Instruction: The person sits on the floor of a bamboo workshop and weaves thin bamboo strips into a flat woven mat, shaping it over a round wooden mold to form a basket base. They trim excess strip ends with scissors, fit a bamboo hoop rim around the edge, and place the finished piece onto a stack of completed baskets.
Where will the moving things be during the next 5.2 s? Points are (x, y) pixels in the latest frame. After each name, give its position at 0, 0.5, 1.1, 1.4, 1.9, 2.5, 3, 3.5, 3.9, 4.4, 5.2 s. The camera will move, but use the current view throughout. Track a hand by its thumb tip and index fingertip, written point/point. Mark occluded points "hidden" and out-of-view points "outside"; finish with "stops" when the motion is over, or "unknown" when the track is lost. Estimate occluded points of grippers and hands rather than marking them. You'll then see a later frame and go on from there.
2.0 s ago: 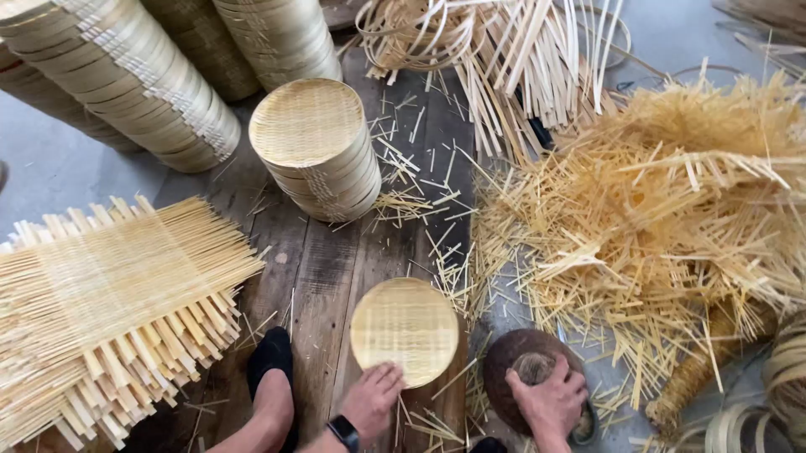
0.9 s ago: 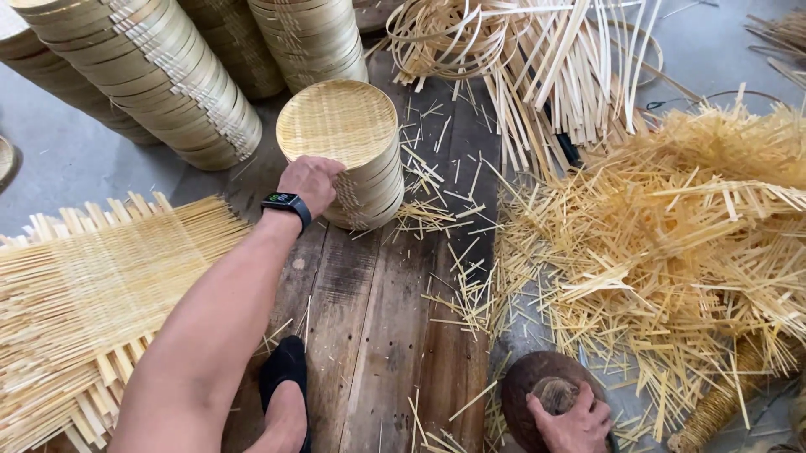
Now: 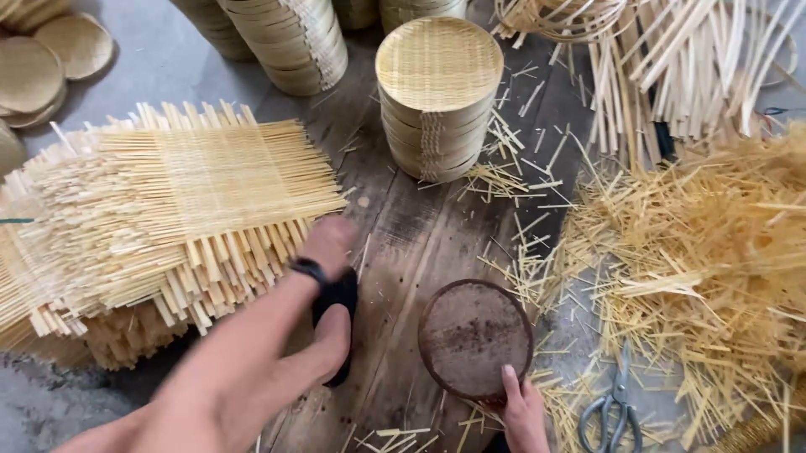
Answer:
round dark wooden mold: (476, 340) (480, 335) (485, 318) hidden hidden hidden hidden hidden hidden hidden hidden
woven bamboo mat: (224, 176) (224, 172) (275, 50) (517, 339) (501, 341) (498, 341) (501, 334) (504, 329) (497, 343) stops
thin bamboo hoop: hidden hidden hidden hidden hidden outside outside outside outside (581, 372) (509, 330)
left hand: (344, 244)/(352, 237) (274, 229)/(287, 232) (368, 261)/(399, 254) (472, 406)/(501, 396) (455, 349)/(448, 305) (459, 355)/(448, 309) (462, 377)/(500, 359) (468, 398)/(507, 363) (516, 390)/(516, 336) (496, 263)/(504, 279) (455, 284)/(456, 279)
right hand: (511, 370)/(498, 366) (503, 376)/(490, 384) (555, 366)/(538, 362) (645, 402)/(592, 371) (594, 404)/(587, 397) (510, 382)/(543, 368) (513, 384)/(541, 367) outside outside (683, 342)/(674, 326) (561, 353)/(565, 341)

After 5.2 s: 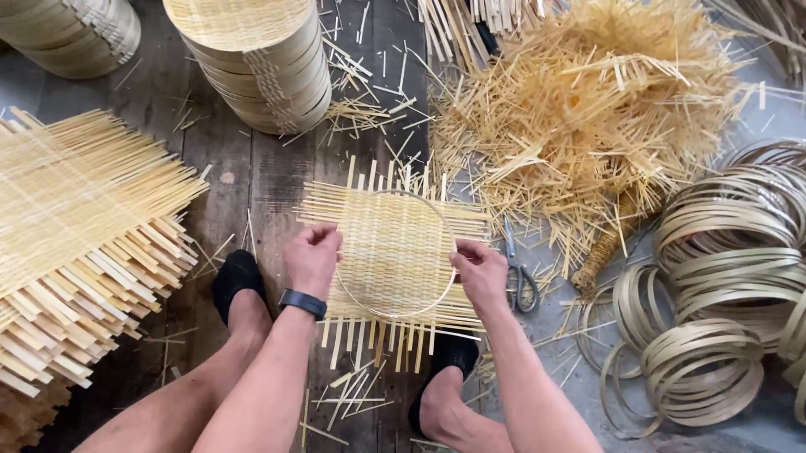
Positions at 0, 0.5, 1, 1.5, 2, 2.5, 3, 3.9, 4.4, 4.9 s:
woven bamboo mat: (393, 258) (393, 258) (393, 258) (393, 258) (393, 258) (409, 240) (408, 247) (394, 272) (397, 272) (423, 235)
thin bamboo hoop: (393, 253) (396, 266) (394, 268) (394, 267) (396, 270) (414, 244) (411, 251) (398, 262) (403, 267) hidden
left hand: (337, 231)/(337, 226) (332, 256)/(327, 251) (330, 260)/(325, 254) (336, 260)/(330, 256) (338, 263)/(333, 260) (403, 210)/(403, 208) (398, 211)/(403, 208) (401, 209)/(388, 226) (412, 231)/(398, 225) (400, 275)/(412, 264)
right hand: (450, 253)/(451, 242) (443, 260)/(447, 252) (440, 257)/(445, 255) (443, 259)/(449, 255) (447, 262)/(451, 259) (362, 315)/(371, 264) (358, 309)/(368, 264) (422, 220)/(424, 235) (439, 220)/(446, 209) (569, 280)/(573, 273)

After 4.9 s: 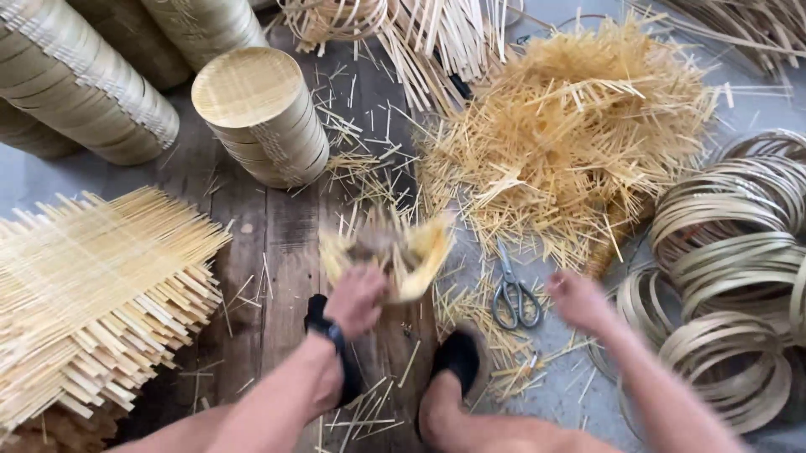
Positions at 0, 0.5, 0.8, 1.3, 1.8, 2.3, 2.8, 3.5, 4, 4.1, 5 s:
round dark wooden mold: (382, 245) (359, 284) (369, 283) (381, 293) (391, 289) (386, 285) (385, 293) (382, 292) (384, 293) (384, 292) (382, 298)
woven bamboo mat: (385, 258) (365, 289) (377, 289) (385, 305) (394, 305) (378, 295) (375, 297) (371, 299) (372, 290) stops
metal scissors: (511, 289) (496, 289) (494, 292) (440, 294) (445, 280) (449, 281) (452, 283) (441, 281) stops
left hand: (374, 300)/(383, 287) (388, 297)/(339, 260) (384, 312)/(375, 260) (399, 315)/(379, 266) (396, 317)/(399, 265) (401, 315)/(387, 256) (395, 319)/(386, 264) (384, 321)/(392, 270) (401, 313)/(382, 268) (398, 319)/(386, 271) (396, 327)/(374, 267)
right hand: (545, 287)/(551, 280) (494, 318)/(510, 300) (493, 324)/(491, 311) (444, 309)/(461, 294) (461, 293)/(469, 280) (464, 287)/(471, 281) (466, 292)/(471, 284) (455, 291)/(464, 280) (449, 298)/(459, 279) (459, 296)/(462, 279) (461, 288)/(461, 262)

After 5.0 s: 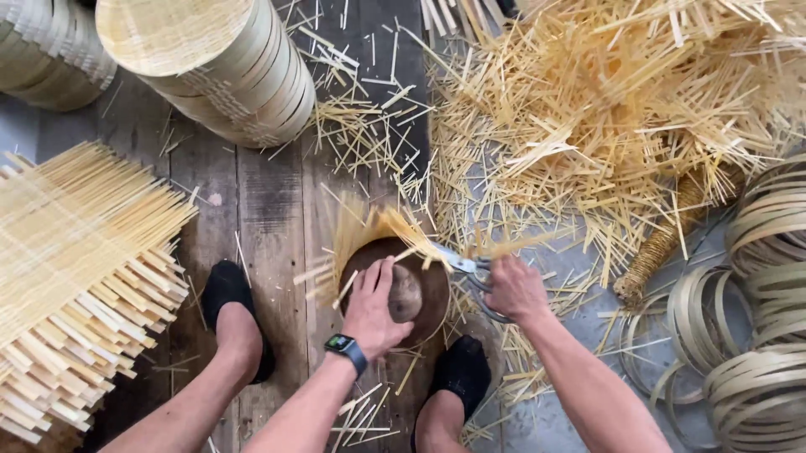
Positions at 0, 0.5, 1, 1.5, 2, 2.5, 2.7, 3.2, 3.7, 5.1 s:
round dark wooden mold: (395, 292) (380, 288) (376, 286) (383, 286) (386, 290) (389, 290) (395, 299) (400, 303) (392, 308) (370, 286)
woven bamboo mat: (390, 277) (383, 276) (382, 277) (385, 288) (387, 292) (388, 293) (393, 302) (395, 307) (389, 309) (361, 276)
thin bamboo hoop: hidden hidden hidden (385, 288) (387, 293) (388, 293) (392, 303) (394, 308) (388, 309) (362, 275)
metal scissors: (469, 269) (472, 273) (462, 272) (451, 265) (452, 262) (539, 238) (535, 245) stops
left hand: (409, 325)/(388, 255) (410, 313)/(366, 249) (403, 307)/(390, 251) (407, 316)/(405, 263) (394, 328)/(415, 284) (389, 245)/(378, 225) (414, 247)/(402, 245) (423, 252)/(410, 248) (347, 274)/(347, 275) (331, 315)/(320, 322)
right hand: (493, 278)/(496, 247) (485, 280)/(492, 271) (474, 272)/(480, 260) (469, 282)/(478, 254) (479, 278)/(480, 257) (526, 271)/(568, 256) (454, 290)/(459, 280) (442, 292)/(448, 292) (441, 299)/(444, 301) (418, 313)/(442, 289)

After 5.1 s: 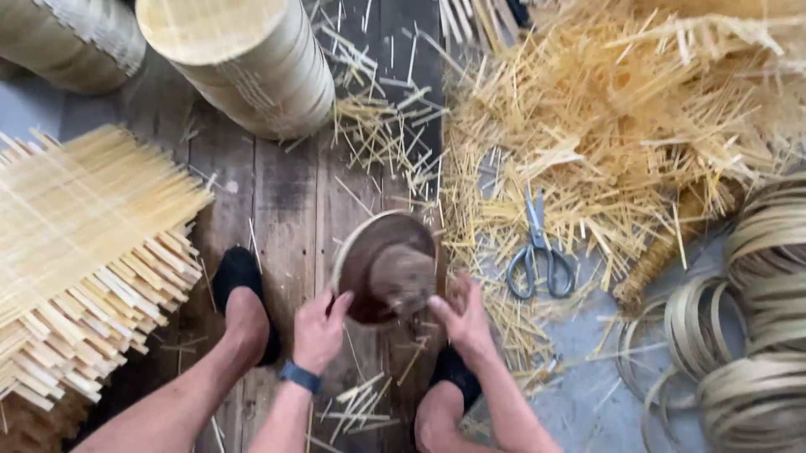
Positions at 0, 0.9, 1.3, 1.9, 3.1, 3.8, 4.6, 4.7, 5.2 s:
round dark wooden mold: (390, 271) (497, 284) (468, 297) (436, 311) (362, 271) (350, 256) hidden hidden hidden
woven bamboo mat: (375, 264) (366, 253) (387, 204) outside outside stops
woven bamboo mat: (69, 211) (69, 211) (69, 211) (69, 211) outside outside (387, 263) (386, 261) (380, 263)
left hand: (343, 301)/(331, 308) (395, 266)/(390, 244) (368, 266)/(386, 251) (222, 45)/(237, 25) (120, 250)/(156, 221) (265, 247)/(290, 241) (354, 287)/(324, 251) stops
right hand: (430, 301)/(452, 281) (525, 310)/(503, 291) (509, 318)/(485, 305) (479, 325)/(463, 293) (430, 308)/(424, 311) (458, 283)/(446, 284) (476, 293)/(471, 283) (483, 285)/(495, 269) (418, 293)/(439, 265)

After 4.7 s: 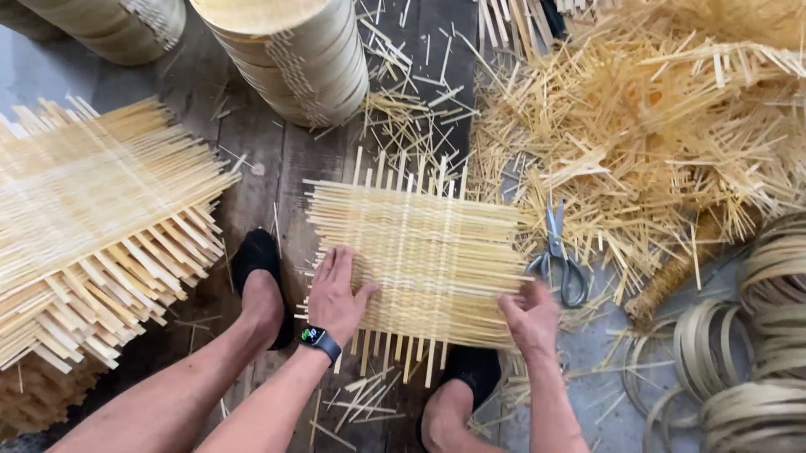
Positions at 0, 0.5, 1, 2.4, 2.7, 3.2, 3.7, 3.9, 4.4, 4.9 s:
thin bamboo hoop: hidden hidden hidden (493, 288) (464, 282) (432, 262) (426, 273) (433, 252) (415, 249) (407, 258)
left hand: (375, 285)/(346, 248) (378, 287)/(350, 248) (395, 324)/(424, 289) (397, 221)/(425, 230) (409, 224)/(425, 239) (381, 189)/(351, 156) (375, 196)/(368, 220) (358, 209)/(380, 227) (334, 220)/(349, 218) (348, 249)/(348, 240)
right hand: (501, 294)/(512, 280) (437, 297)/(459, 271) (568, 312)/(594, 301) (609, 255)/(585, 280) (533, 223)/(525, 254) (527, 200)/(514, 234) (504, 214)/(510, 253) (522, 225)/(518, 262) (493, 252)/(487, 246) (469, 259)/(473, 245)

